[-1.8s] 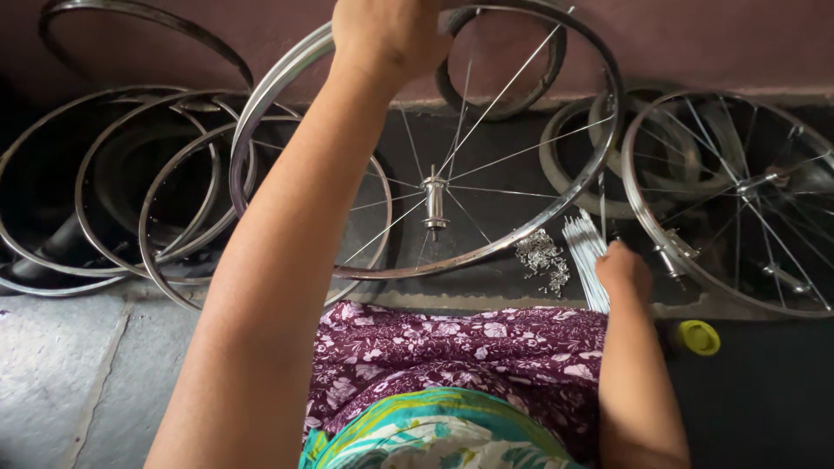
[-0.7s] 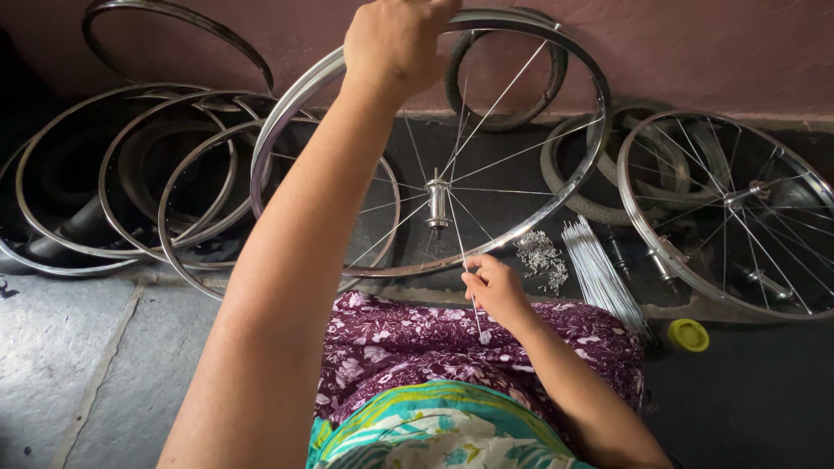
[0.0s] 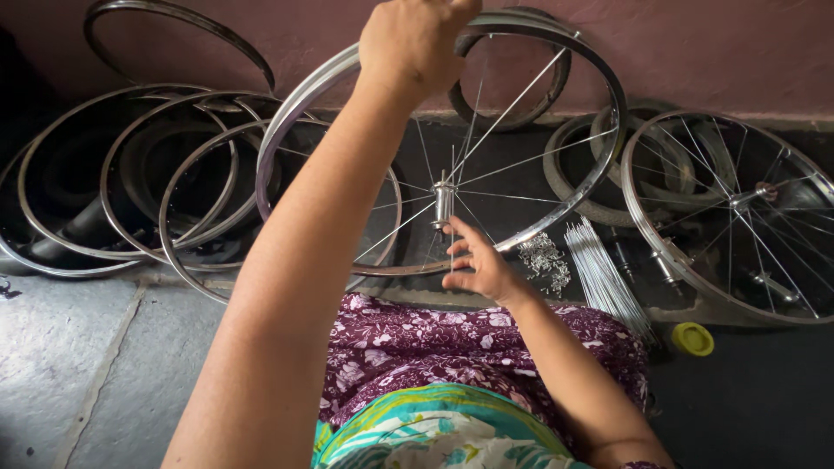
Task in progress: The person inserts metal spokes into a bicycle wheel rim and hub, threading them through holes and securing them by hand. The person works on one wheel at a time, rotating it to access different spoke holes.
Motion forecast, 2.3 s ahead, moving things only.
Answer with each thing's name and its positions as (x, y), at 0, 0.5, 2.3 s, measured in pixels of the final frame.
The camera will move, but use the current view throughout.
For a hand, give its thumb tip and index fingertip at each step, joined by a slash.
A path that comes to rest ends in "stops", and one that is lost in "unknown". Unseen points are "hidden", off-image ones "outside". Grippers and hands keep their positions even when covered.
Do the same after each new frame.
metal spoke: (452, 211) (448, 170) hidden
left hand: (450, 52)/(467, 10) (445, 45)/(475, 8) (448, 35)/(447, 24)
right hand: (446, 277)/(450, 219) (449, 225)/(453, 216) (614, 282)/(621, 289)

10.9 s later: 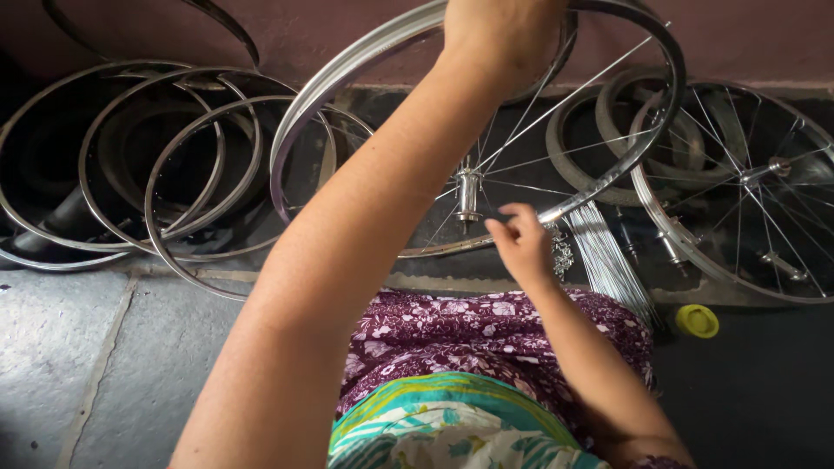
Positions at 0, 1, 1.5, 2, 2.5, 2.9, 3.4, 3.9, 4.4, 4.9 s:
partly laced bicycle wheel with hub: hidden (474, 139) (448, 120) (424, 119) (430, 121) (440, 125) (448, 126) (455, 126) (462, 126) (463, 125)
metal spoke: hidden hidden hidden hidden (570, 226) (488, 249) (490, 247) (491, 247) (458, 192) (454, 168)
right hand: (493, 221)/(506, 208) (611, 285)/(629, 277) (613, 286)/(628, 279) (631, 271)/(639, 268) (581, 278)/(581, 261) (513, 287)/(511, 272) (510, 281)/(507, 268) (514, 281)/(510, 272) (467, 257)/(461, 230) (457, 239)/(451, 218)

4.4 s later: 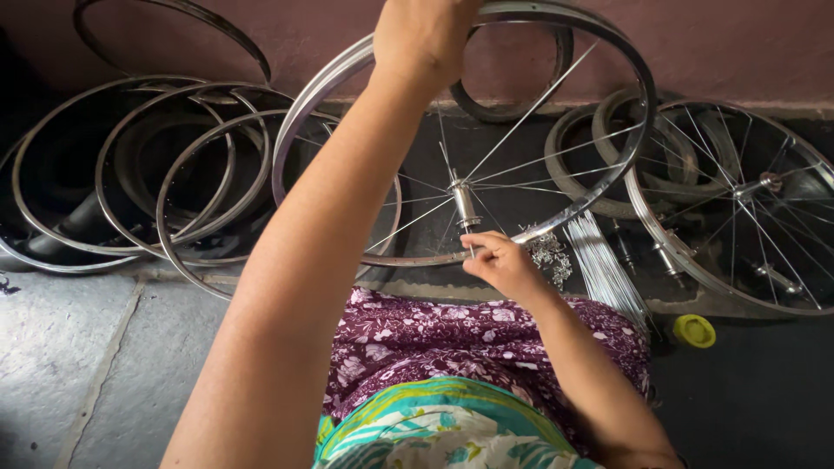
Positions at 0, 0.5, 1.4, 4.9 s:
metal spoke: (459, 202) (455, 179) (458, 164) hidden
left hand: (448, 37)/(463, 14) (449, 37)/(461, 21) (442, 33)/(455, 17) (412, 38)/(414, 26)
right hand: (467, 265)/(462, 239) (457, 247)/(452, 227) (440, 251)/(436, 238) (469, 317)/(468, 313)

